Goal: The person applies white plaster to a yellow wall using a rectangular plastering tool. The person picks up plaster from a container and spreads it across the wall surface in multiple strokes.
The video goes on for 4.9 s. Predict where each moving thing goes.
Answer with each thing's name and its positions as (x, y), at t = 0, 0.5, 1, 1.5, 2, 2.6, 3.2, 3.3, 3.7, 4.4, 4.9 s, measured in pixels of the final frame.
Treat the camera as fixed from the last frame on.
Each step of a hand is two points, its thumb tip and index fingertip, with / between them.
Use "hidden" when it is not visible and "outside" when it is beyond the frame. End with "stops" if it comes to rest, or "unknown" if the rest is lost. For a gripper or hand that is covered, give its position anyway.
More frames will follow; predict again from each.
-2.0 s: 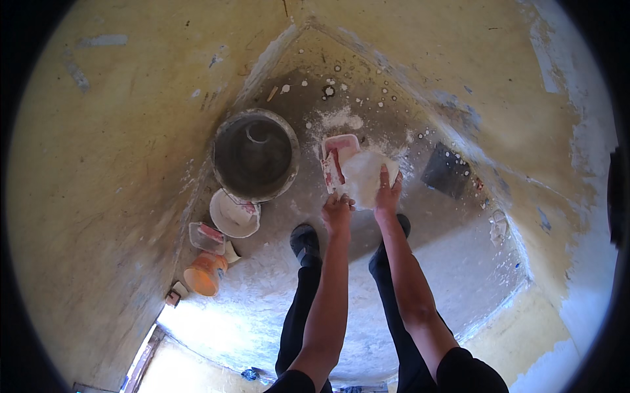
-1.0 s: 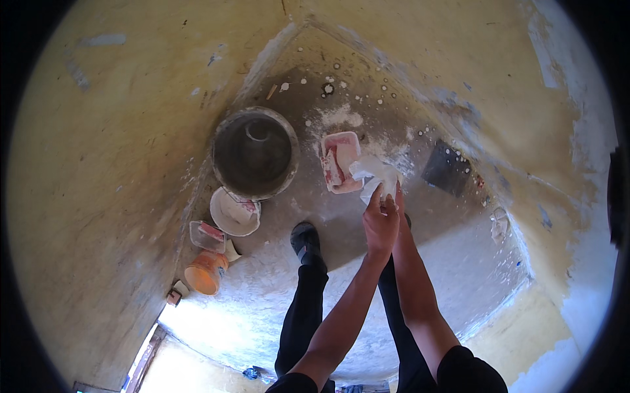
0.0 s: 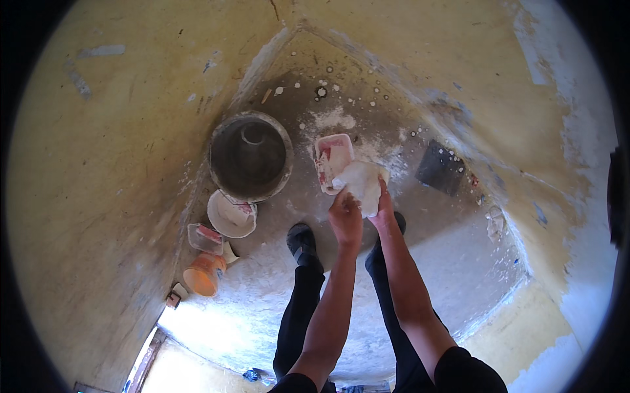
clear plastic bag of white plaster powder: (361, 184) (365, 183) (370, 182) (363, 187) (359, 185) (357, 188) (355, 185) (354, 186) (365, 183) (379, 166) (367, 169)
left hand: (349, 198)/(347, 187) (363, 195)/(360, 183) (388, 212)/(384, 198) (350, 204)/(347, 192) (345, 200)/(343, 188) (335, 204)/(333, 193) (332, 202)/(334, 193) (332, 200)/(334, 192) (359, 204)/(360, 192) (406, 187)/(402, 177) (396, 198)/(389, 191)
right hand: (381, 176)/(364, 171) (386, 179)/(369, 173) (387, 172)/(371, 170) (379, 167)/(368, 167) (377, 170)/(366, 166) (376, 173)/(366, 168) (372, 174)/(363, 170) (372, 175)/(362, 171) (386, 173)/(372, 168) (392, 162)/(392, 164) (368, 166)/(368, 156)

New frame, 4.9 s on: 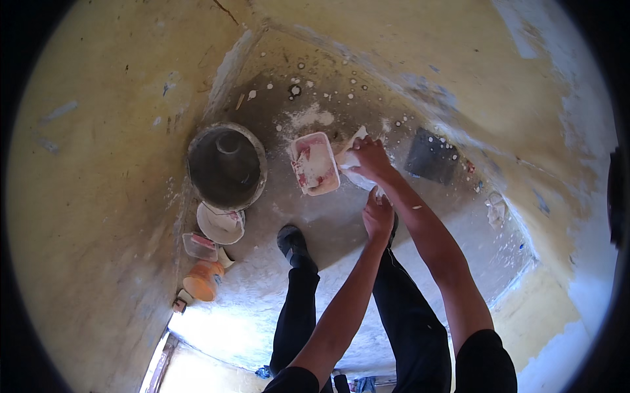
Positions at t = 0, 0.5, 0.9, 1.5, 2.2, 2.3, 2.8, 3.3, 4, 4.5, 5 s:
pink rectangular plastic tray: (316, 163) (316, 163) (316, 163) (320, 162) (329, 160) (321, 163) (313, 174) (316, 174) (301, 177) (269, 189) (253, 212)
plaster-coated red rectangular scraper: (305, 170) (305, 170) (305, 170) (310, 169) (316, 167) (308, 170) (306, 182) (305, 184) (289, 187) (257, 201) (244, 228)
clear plastic scoop cup: (228, 143) (228, 143) (228, 143) (228, 143) (228, 143) (228, 143) (228, 143) (228, 143) (235, 159) (174, 205) (125, 261)
left hand: (385, 194)/(377, 187) (370, 198)/(364, 192) (357, 189)/(351, 184) (304, 177)/(299, 180) (315, 182)/(309, 176) (313, 184)/(308, 178) (304, 198)/(303, 191) (236, 169)/(233, 169) (229, 164)/(226, 166) (177, 219)/(175, 216) (154, 277)/(151, 269)
right hand: (353, 162)/(352, 152) (361, 160)/(364, 151) (385, 151)/(392, 143) (366, 165)/(382, 152) (339, 164)/(343, 159) (340, 162)/(341, 157) (336, 175)/(333, 172) (344, 179)/(339, 171) (334, 180)/(325, 172) (309, 191)/(298, 193) (298, 213)/(291, 208)

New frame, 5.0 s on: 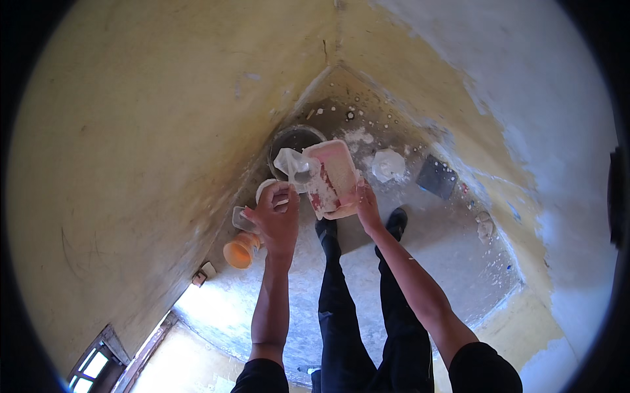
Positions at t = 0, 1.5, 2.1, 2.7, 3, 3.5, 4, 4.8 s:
pink rectangular plastic tray: (333, 179) (343, 172) (342, 172) (345, 172) (348, 171) (358, 170) (369, 174) (355, 176)
plaster-coated red rectangular scraper: (322, 190) (333, 189) (331, 187) (334, 184) (335, 184) (342, 178) (351, 181) (350, 180)
clear plastic scoop cup: (297, 168) (329, 163) (326, 165) (327, 167) (335, 169) (309, 161) (320, 163) (320, 163)
left hand: (292, 190)/(288, 186) (324, 197)/(320, 190) (320, 197)/(315, 193) (319, 198)/(314, 194) (324, 204)/(322, 197) (297, 175)/(296, 173) (332, 183)/(328, 178) (358, 195)/(353, 188)
right hand: (361, 182)/(352, 183) (373, 179)/(360, 176) (372, 179)/(360, 179) (375, 179)/(365, 171) (376, 180)/(366, 172) (384, 179)/(372, 173) (395, 185)/(384, 176) (385, 191)/(378, 179)

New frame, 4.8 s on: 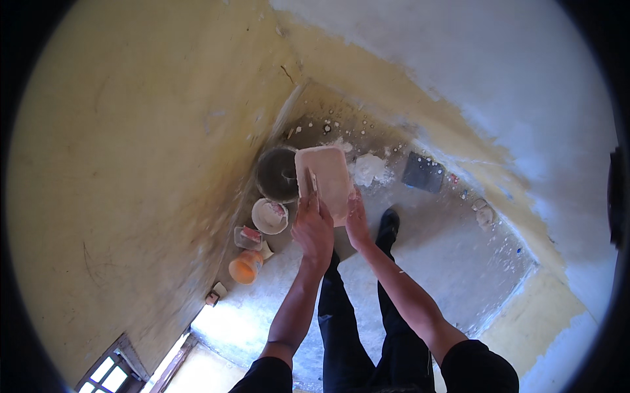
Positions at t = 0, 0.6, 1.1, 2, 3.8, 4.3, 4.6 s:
plaster-coated red rectangular scraper: (313, 189) (335, 186) (321, 185) (330, 184) (330, 186) (329, 185) (321, 190)
left hand: (321, 201)/(317, 195) (336, 200)/(332, 192) (326, 196)/(321, 188) (331, 199)/(328, 189) (327, 203)/(323, 193) (329, 202)/(326, 194) (322, 203)/(319, 195)

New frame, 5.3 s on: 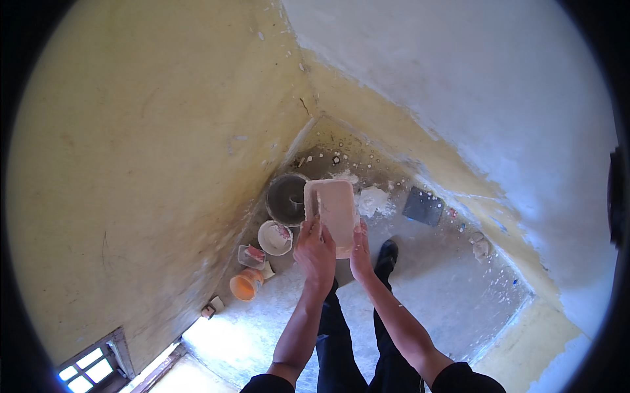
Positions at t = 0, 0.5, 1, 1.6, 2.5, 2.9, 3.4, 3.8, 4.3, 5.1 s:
pink rectangular plastic tray: (330, 216) (331, 214) (331, 213) (333, 210) (332, 208) (335, 210) (336, 210) (337, 208) (335, 206) (340, 209)
plaster-coated red rectangular scraper: (318, 211) (335, 212) (317, 209) (323, 199) (343, 210) (320, 201) (339, 212) (338, 210) (350, 215) (321, 203)
left hand: (322, 226)/(321, 218) (334, 230)/(332, 221) (321, 227)/(319, 218) (326, 212)/(324, 203) (342, 222)/(338, 215) (322, 219)/(320, 210) (336, 227)/(334, 219) (334, 225)/(333, 217) (346, 229)/(345, 219) (322, 219)/(321, 210)

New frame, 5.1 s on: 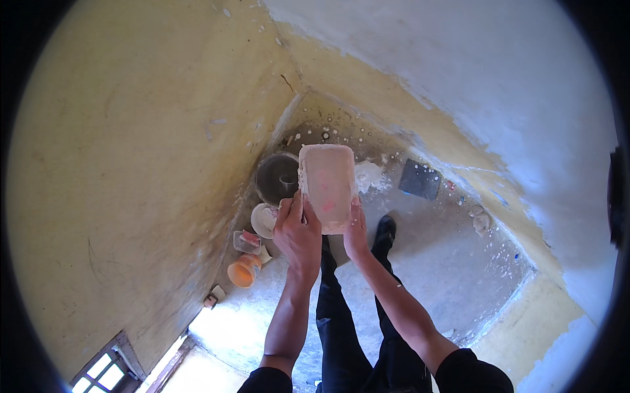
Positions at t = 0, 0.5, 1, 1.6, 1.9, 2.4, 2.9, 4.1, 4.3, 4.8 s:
plaster-coated red rectangular scraper: (303, 184) (326, 184) (311, 184) (335, 189) (301, 181) (339, 188) (310, 182) (316, 182) (313, 182) (328, 189)
left hand: (306, 201)/(304, 192) (322, 199)/(320, 190) (312, 201)/(311, 192) (330, 203)/(328, 193) (307, 198)/(305, 191) (335, 201)/(333, 192) (309, 199)/(307, 190) (316, 199)/(313, 190) (312, 201)/(309, 191) (321, 205)/(320, 197)

